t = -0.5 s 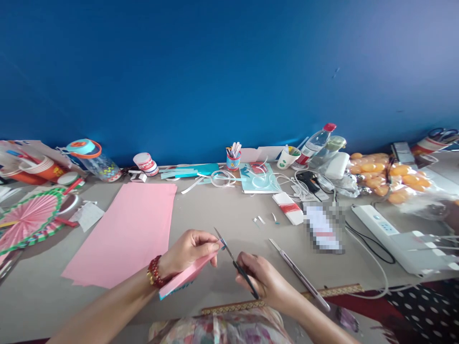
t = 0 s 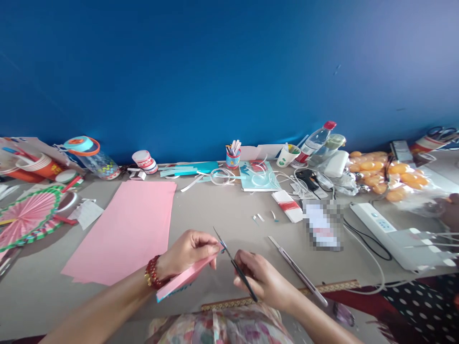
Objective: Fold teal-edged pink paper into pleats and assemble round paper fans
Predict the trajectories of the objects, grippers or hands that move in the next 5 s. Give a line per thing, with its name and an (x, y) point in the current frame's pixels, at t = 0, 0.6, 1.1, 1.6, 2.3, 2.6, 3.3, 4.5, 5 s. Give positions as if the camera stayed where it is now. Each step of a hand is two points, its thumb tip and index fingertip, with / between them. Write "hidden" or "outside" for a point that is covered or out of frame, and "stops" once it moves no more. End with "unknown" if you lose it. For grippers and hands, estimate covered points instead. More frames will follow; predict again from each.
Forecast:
pleated pink paper with teal edges: (187, 275) (187, 278) (189, 279) (202, 271) (217, 248) (220, 248) (224, 248) (211, 238) (205, 231)
black-handled scissors: (233, 261) (233, 265) (235, 261) (251, 231) (261, 218) stops
left hand: (222, 246)/(217, 266) (223, 252)/(218, 271) (225, 254)/(221, 274) (223, 260)/(232, 262) (217, 257)/(231, 250) (220, 250)/(227, 252) (183, 227)/(185, 226) (206, 236)/(206, 244) (202, 236)/(205, 223)
right hand: (231, 279)/(245, 276) (230, 283)/(247, 280) (233, 276)/(249, 277) (250, 242)/(262, 245) (269, 223)/(271, 217) (230, 263)/(227, 253) (241, 245)/(238, 247) (215, 243)/(215, 237) (215, 232)/(213, 236)

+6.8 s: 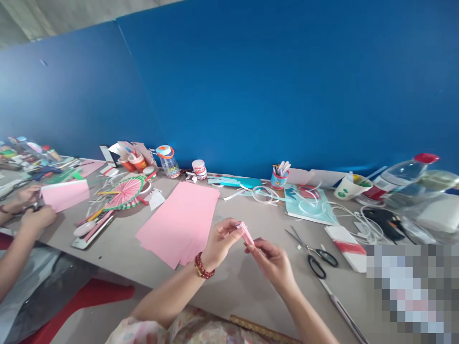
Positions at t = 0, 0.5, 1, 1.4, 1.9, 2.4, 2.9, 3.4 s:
pleated pink paper with teal edges: (247, 238) (251, 239) (250, 241) (248, 247) (251, 247) (252, 248) (255, 243) (268, 256)
left hand: (245, 231)/(245, 230) (255, 245)/(257, 242) (253, 241)/(258, 246) (252, 249)/(257, 239) (248, 244)/(253, 240) (242, 232)/(249, 231) (260, 258)/(256, 224) (261, 249)/(266, 245)

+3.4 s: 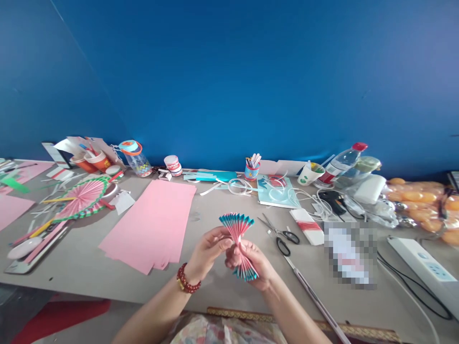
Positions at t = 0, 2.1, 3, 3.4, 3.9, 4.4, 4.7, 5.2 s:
pleated pink paper with teal edges: (238, 246) (237, 245) (238, 240) (250, 234) (255, 238) (254, 240) (245, 240) (227, 238)
left hand: (231, 240)/(237, 235) (233, 244)/(236, 253) (233, 242)/(235, 240) (229, 255)/(230, 244) (229, 252)/(233, 251) (225, 246)/(230, 245) (226, 245)/(233, 242) (238, 244)/(234, 229)
right hand: (240, 243)/(235, 256) (242, 242)/(237, 257) (243, 238)/(237, 248) (250, 231)/(245, 238) (257, 234)/(252, 243) (255, 236)/(250, 244) (249, 238)/(242, 244) (235, 246)/(229, 250)

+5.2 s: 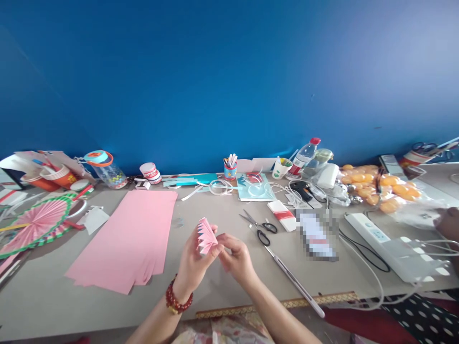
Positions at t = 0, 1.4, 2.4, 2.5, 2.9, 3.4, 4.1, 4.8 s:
pleated pink paper with teal edges: (208, 239) (215, 238) (207, 237) (213, 242) (206, 241) (205, 240) (191, 221) (195, 213)
white card wound with red thread: (283, 215) (281, 213) (246, 230) (237, 231) (224, 241) (223, 249) (207, 218) (205, 206)
left hand: (219, 243)/(215, 229) (207, 239)/(211, 241) (210, 235)/(206, 241) (212, 241)/(209, 247) (206, 241)/(202, 248) (205, 239)/(199, 243) (194, 217)/(191, 223) (196, 212)/(196, 213)
right hand: (216, 244)/(211, 250) (280, 218)/(288, 208) (253, 236)/(250, 222) (248, 239)/(241, 228) (242, 252)/(233, 230) (223, 234)/(225, 237) (227, 238)/(226, 240) (240, 246)/(242, 250)

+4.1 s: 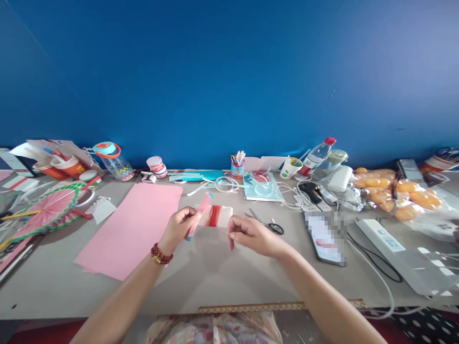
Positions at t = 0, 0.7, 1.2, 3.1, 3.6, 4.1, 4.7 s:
pleated pink paper with teal edges: (197, 217) (202, 210) (191, 204) (207, 186) (207, 187) (242, 180) (217, 222)
white card wound with red thread: (214, 216) (212, 203) (207, 201) (221, 186) (214, 199) (256, 185) (268, 196)
left hand: (200, 213)/(197, 220) (202, 209)/(203, 210) (195, 203)/(191, 210) (210, 186)/(205, 190) (207, 187)/(201, 186) (246, 180)/(241, 185) (219, 222)/(216, 228)
right hand: (234, 237)/(233, 239) (247, 246)/(249, 250) (292, 238)/(291, 242) unknown

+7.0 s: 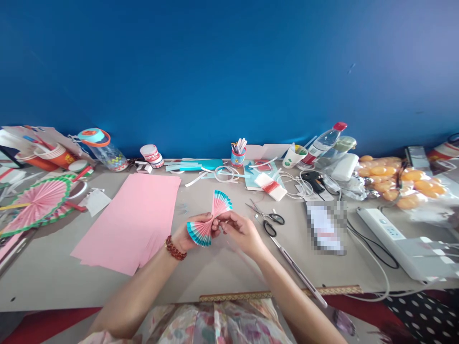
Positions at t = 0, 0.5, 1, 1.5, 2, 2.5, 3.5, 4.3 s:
left hand: (213, 216)/(214, 220) (215, 218)/(217, 223) (216, 219)/(217, 225) (217, 219)/(214, 221) (220, 218)/(219, 222) (221, 219)/(220, 223) (222, 222)/(222, 224) (219, 220)/(221, 224)
right hand: (223, 224)/(217, 220) (227, 226)/(219, 224) (225, 223)/(221, 224) (227, 222)/(228, 225) (219, 221)/(221, 225) (223, 223)/(222, 225) (226, 227)/(219, 224) (228, 227)/(226, 232)

